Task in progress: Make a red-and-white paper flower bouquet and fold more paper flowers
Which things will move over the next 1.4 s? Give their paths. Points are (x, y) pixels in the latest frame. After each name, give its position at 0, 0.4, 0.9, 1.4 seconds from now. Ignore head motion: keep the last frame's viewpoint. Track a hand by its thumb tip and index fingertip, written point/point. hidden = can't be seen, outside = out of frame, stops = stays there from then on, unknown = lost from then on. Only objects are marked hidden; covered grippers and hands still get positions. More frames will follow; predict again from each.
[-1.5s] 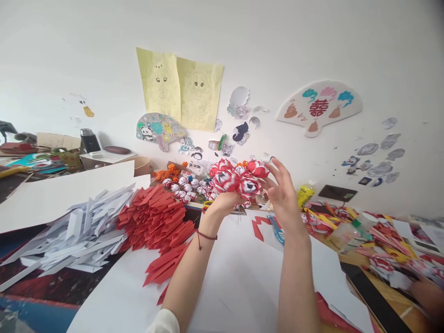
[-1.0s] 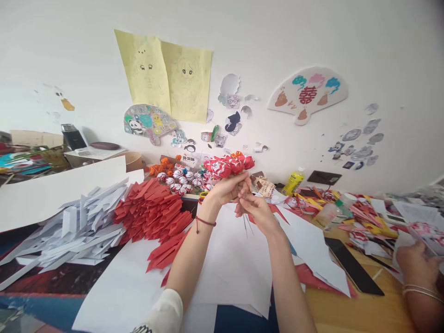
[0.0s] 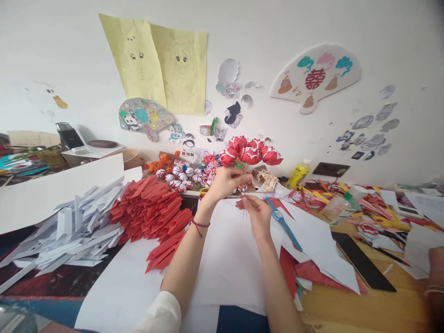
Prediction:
red-and-white paper flower bouquet: (250, 154) (264, 167) (266, 173) (273, 172)
left hand: (252, 175)/(247, 185) (263, 188)/(250, 197) (265, 195)/(259, 198) (268, 186)/(262, 192)
right hand: (245, 198)/(243, 197) (253, 196)/(249, 198) (256, 197)/(253, 202) (261, 195)/(259, 195)

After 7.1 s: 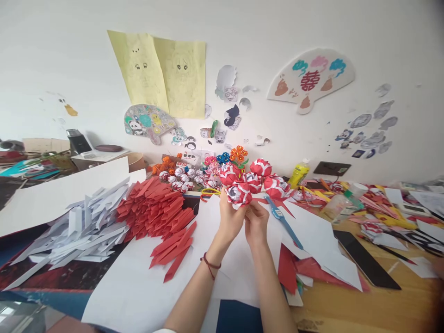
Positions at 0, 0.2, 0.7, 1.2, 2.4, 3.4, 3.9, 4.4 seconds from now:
red-and-white paper flower bouquet: (250, 182) (250, 182) (250, 187) (252, 186) (244, 181) (266, 186) (254, 180) (259, 189)
left hand: (246, 198)/(245, 195) (247, 196)/(247, 197) (249, 195)/(246, 193) (250, 194)/(245, 198) (244, 191)/(240, 198) (263, 204)/(258, 203) (251, 196)/(252, 194) (253, 203)/(254, 204)
right hand: (243, 204)/(244, 201) (243, 204)/(243, 201) (243, 204)/(244, 203) (245, 201)/(241, 203) (244, 203)/(241, 203) (257, 205)/(255, 206) (253, 201)/(250, 198) (254, 204)/(253, 200)

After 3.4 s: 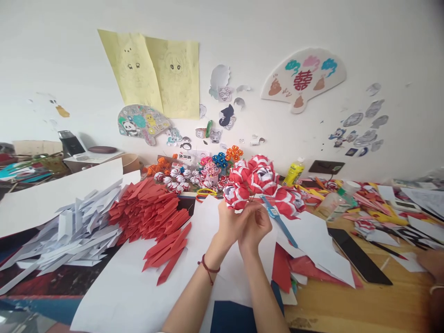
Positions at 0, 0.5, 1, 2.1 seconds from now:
red-and-white paper flower bouquet: (258, 186) (247, 180) (251, 189) (239, 190)
left hand: (255, 204)/(251, 203) (243, 197)/(245, 194) (245, 203)/(247, 204) (230, 196)/(234, 193)
right hand: (250, 205)/(248, 206) (245, 201)/(244, 198) (247, 204)/(247, 200) (238, 210)/(268, 185)

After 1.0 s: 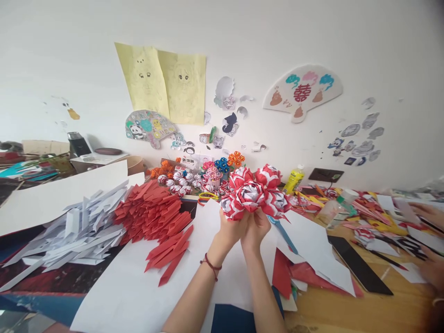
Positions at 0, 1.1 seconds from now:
red-and-white paper flower bouquet: (253, 193) (242, 194)
left hand: (248, 206)/(249, 208) (232, 200)/(236, 197)
right hand: (248, 207)/(248, 204) (240, 213)/(270, 190)

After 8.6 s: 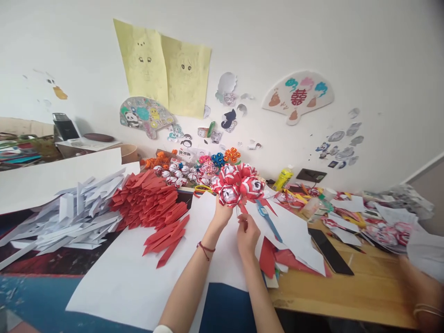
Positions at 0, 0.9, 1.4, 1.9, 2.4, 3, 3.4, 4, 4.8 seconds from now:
red-and-white paper flower bouquet: (238, 185) (230, 182) (229, 183) (241, 191) (246, 193) stops
left hand: (241, 192)/(237, 195) (240, 195)/(242, 200) (239, 199)/(242, 205) (236, 210)/(239, 210) (232, 225)/(240, 227) (161, 197)/(163, 194) (160, 198)/(163, 202) (223, 204)/(221, 205) (220, 199)/(218, 205)
right hand: (245, 223)/(239, 218) (241, 216)/(237, 214) (240, 213)/(238, 223) (249, 214)/(246, 217) (251, 216)/(256, 208) (226, 224)/(225, 221) (228, 222)/(229, 217) (230, 195)/(227, 195) (224, 197)/(223, 205)

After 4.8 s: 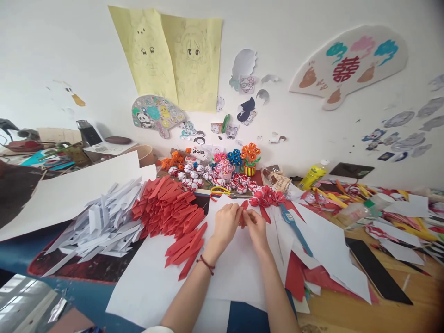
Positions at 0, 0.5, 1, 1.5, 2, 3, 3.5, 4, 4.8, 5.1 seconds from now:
folded red paper strip: (243, 212) (248, 216) (252, 222) (252, 220) (252, 219) (238, 230) (238, 229) (243, 232) stops
folded white paper strip: hidden hidden hidden hidden hidden (128, 191) (123, 184) (242, 219) stops
left hand: (239, 210)/(237, 216) (244, 217)/(245, 219) (247, 223)/(251, 222) (245, 225)/(247, 224) (252, 227)/(259, 216) (121, 198)/(118, 193) (117, 189)/(115, 193) (238, 226)/(238, 228) (239, 228)/(242, 227) (237, 229)/(239, 232)
right hand: (244, 211)/(242, 218) (247, 214)/(247, 217) (254, 215)/(255, 219) (255, 217)/(258, 220) (260, 216)/(259, 218) (240, 224)/(242, 225) (241, 223)/(242, 226) (248, 224)/(247, 228) (248, 222)/(247, 228) (246, 223)/(244, 225)

